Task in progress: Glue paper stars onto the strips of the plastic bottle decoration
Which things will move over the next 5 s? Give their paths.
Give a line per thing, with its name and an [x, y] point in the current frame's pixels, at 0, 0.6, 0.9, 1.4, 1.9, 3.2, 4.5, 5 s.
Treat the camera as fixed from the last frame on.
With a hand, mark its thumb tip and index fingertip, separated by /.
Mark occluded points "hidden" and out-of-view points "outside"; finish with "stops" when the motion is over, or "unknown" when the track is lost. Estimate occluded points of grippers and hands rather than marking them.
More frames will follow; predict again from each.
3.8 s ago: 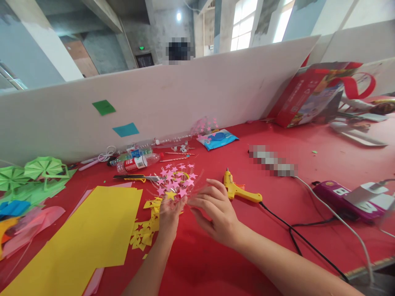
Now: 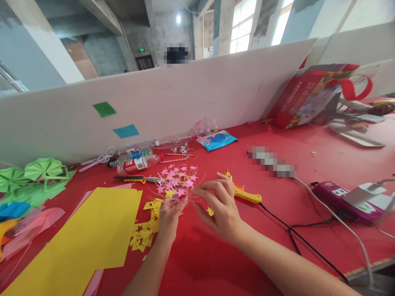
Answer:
right hand: [198, 200]/[191, 193] [196, 210]/[191, 214] [195, 210]/[190, 217] [196, 206]/[191, 205] [195, 203]/[191, 203] [197, 209]/[193, 206] [198, 202]/[190, 200] [195, 202]/[190, 203]

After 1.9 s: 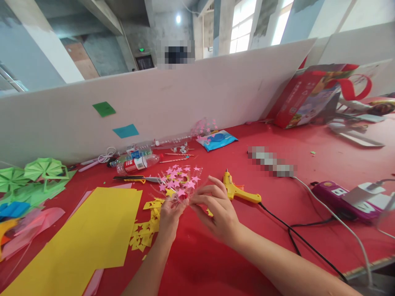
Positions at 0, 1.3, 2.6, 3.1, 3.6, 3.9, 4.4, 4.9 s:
right hand: [194, 203]/[190, 203] [197, 208]/[192, 206] [197, 202]/[190, 199] [195, 202]/[190, 202] [199, 203]/[194, 212] [199, 201]/[191, 201] [208, 204]/[198, 198] [195, 206]/[191, 204]

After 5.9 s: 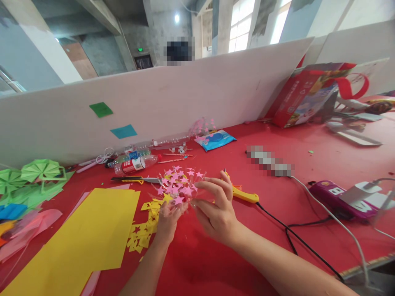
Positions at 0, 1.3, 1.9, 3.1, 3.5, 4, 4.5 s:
plastic bottle decoration with paper stars: [178, 188] [176, 188] [176, 188] [176, 189] [175, 189] [173, 188] [167, 192]
left hand: [184, 202]/[181, 199] [184, 200]/[182, 196] [185, 202]/[182, 196] [184, 202]/[178, 200] [183, 201]/[177, 200] [181, 200]/[178, 194] [178, 198]/[178, 191]
right hand: [199, 202]/[194, 208] [190, 208]/[187, 211] [191, 204]/[188, 206] [193, 208]/[188, 199] [193, 208]/[189, 201] [198, 202]/[193, 197] [196, 202]/[189, 201]

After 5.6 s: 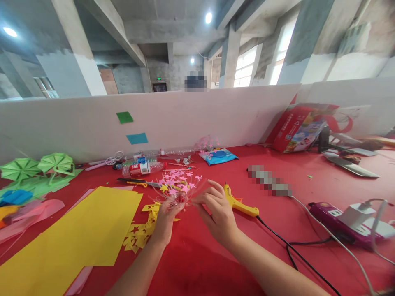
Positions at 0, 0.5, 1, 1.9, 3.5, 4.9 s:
left hand: [185, 203]/[184, 197] [184, 202]/[184, 195] [186, 202]/[185, 196] [192, 207]/[187, 202] [177, 197]/[171, 196] [187, 200]/[183, 197]
right hand: [198, 200]/[190, 205] [197, 203]/[196, 198] [192, 200]/[191, 204] [196, 199]/[194, 208] [192, 208]/[187, 209] [191, 208]/[188, 207]

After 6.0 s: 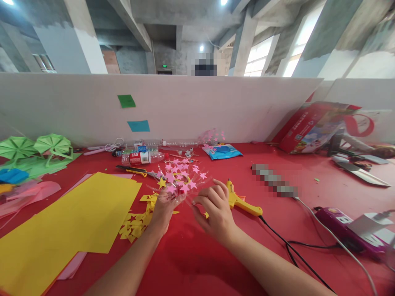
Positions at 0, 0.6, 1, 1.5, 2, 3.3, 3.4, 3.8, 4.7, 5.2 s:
left hand: [187, 193]/[180, 188] [185, 193]/[182, 191] [187, 195]/[182, 192] [185, 192]/[182, 187] [187, 194]/[182, 189] [186, 192]/[183, 189] [188, 193]/[184, 190] [190, 196]/[182, 196] [193, 199]/[189, 193] [191, 196]/[188, 191]
right hand: [195, 203]/[193, 205] [191, 205]/[187, 199] [191, 204]/[187, 198] [189, 203]/[188, 211] [192, 204]/[189, 202] [192, 207]/[189, 205] [193, 206]/[190, 207] [196, 203]/[191, 205] [204, 197]/[199, 201] [198, 202]/[193, 196]

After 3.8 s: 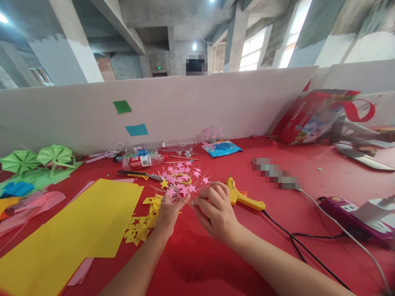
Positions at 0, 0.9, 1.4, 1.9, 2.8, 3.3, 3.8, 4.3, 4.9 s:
left hand: [190, 196]/[183, 196] [193, 199]/[190, 193] [191, 196]/[188, 191] [192, 197]/[190, 188] [191, 197]/[188, 188] [190, 196]/[187, 188] [189, 195]/[187, 187] [190, 196]/[188, 190] [191, 196]/[188, 190]
right hand: [195, 203]/[191, 205] [203, 196]/[198, 200] [198, 202]/[192, 196] [199, 202]/[193, 206] [199, 201]/[191, 201] [198, 201]/[191, 199] [200, 201]/[192, 201] [200, 201]/[193, 198] [200, 200]/[194, 196]

